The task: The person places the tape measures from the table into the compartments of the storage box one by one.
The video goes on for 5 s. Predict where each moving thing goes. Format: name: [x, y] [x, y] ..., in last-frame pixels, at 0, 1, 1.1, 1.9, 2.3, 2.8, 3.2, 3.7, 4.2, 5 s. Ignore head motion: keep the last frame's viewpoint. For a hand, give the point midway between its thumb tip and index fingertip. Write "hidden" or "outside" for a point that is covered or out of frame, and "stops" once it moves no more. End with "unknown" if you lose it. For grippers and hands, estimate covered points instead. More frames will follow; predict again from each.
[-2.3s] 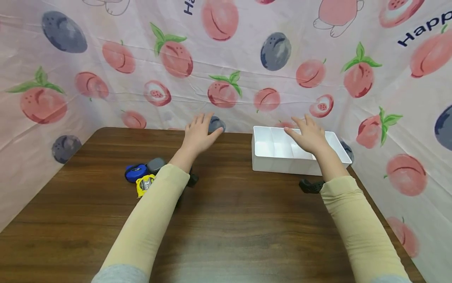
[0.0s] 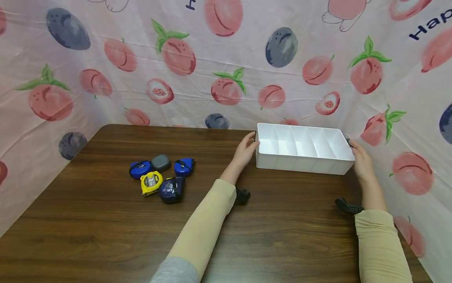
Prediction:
white compartment storage box: [304, 149] [305, 149] [305, 149] [301, 152] [298, 154] [292, 157] [286, 159] [281, 161] [276, 165] [270, 170]
left hand: [249, 135] [252, 140] [252, 140] [248, 144] [245, 147] [237, 150] [230, 152] [225, 155] [219, 159] [212, 166]

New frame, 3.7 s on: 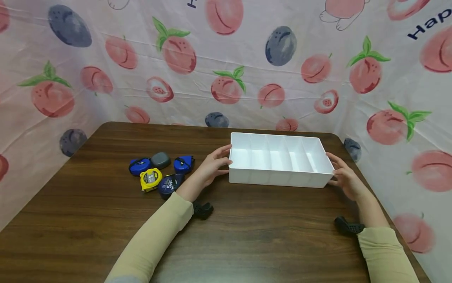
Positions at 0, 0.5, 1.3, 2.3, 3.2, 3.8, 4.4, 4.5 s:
white compartment storage box: [280, 160] [275, 163] [269, 168] [261, 174] [258, 176] stops
left hand: [224, 153] [219, 157] [212, 163] [203, 169] [199, 171] stops
right hand: [319, 161] [316, 164] [312, 169] [307, 173] [303, 176] stops

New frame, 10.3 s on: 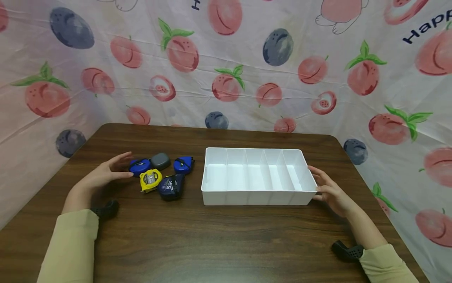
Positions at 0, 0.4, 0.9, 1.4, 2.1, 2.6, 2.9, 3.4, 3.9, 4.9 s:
blue tape measure with black strap: [140, 167] [140, 167] [140, 167] [140, 167] [139, 165] [137, 161] [137, 157] [140, 152] [144, 148] [162, 147]
left hand: [126, 162] [127, 165] [131, 166] [132, 166] [129, 166] [128, 161] [129, 158] [133, 153] [137, 150] [153, 148]

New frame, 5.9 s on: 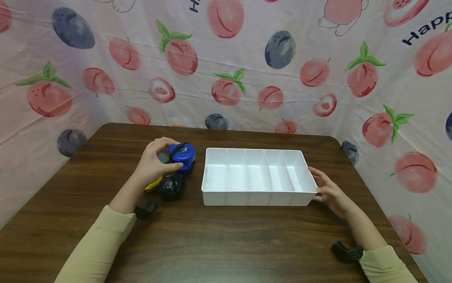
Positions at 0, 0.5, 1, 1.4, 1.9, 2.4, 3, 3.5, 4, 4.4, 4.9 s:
blue tape measure with black strap: [183, 153] [191, 158] [201, 165] [207, 169] [211, 174] [213, 175] [215, 180] [212, 182] stops
left hand: [175, 154] [183, 159] [194, 166] [199, 171] [202, 175] [205, 178] [206, 179] [207, 182] [206, 172] [200, 166] [194, 161]

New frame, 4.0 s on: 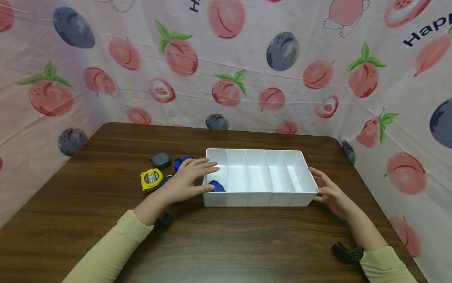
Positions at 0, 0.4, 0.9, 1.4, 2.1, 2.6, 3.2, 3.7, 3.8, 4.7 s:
left hand: [209, 178] [203, 173] [196, 167] [190, 165] unknown

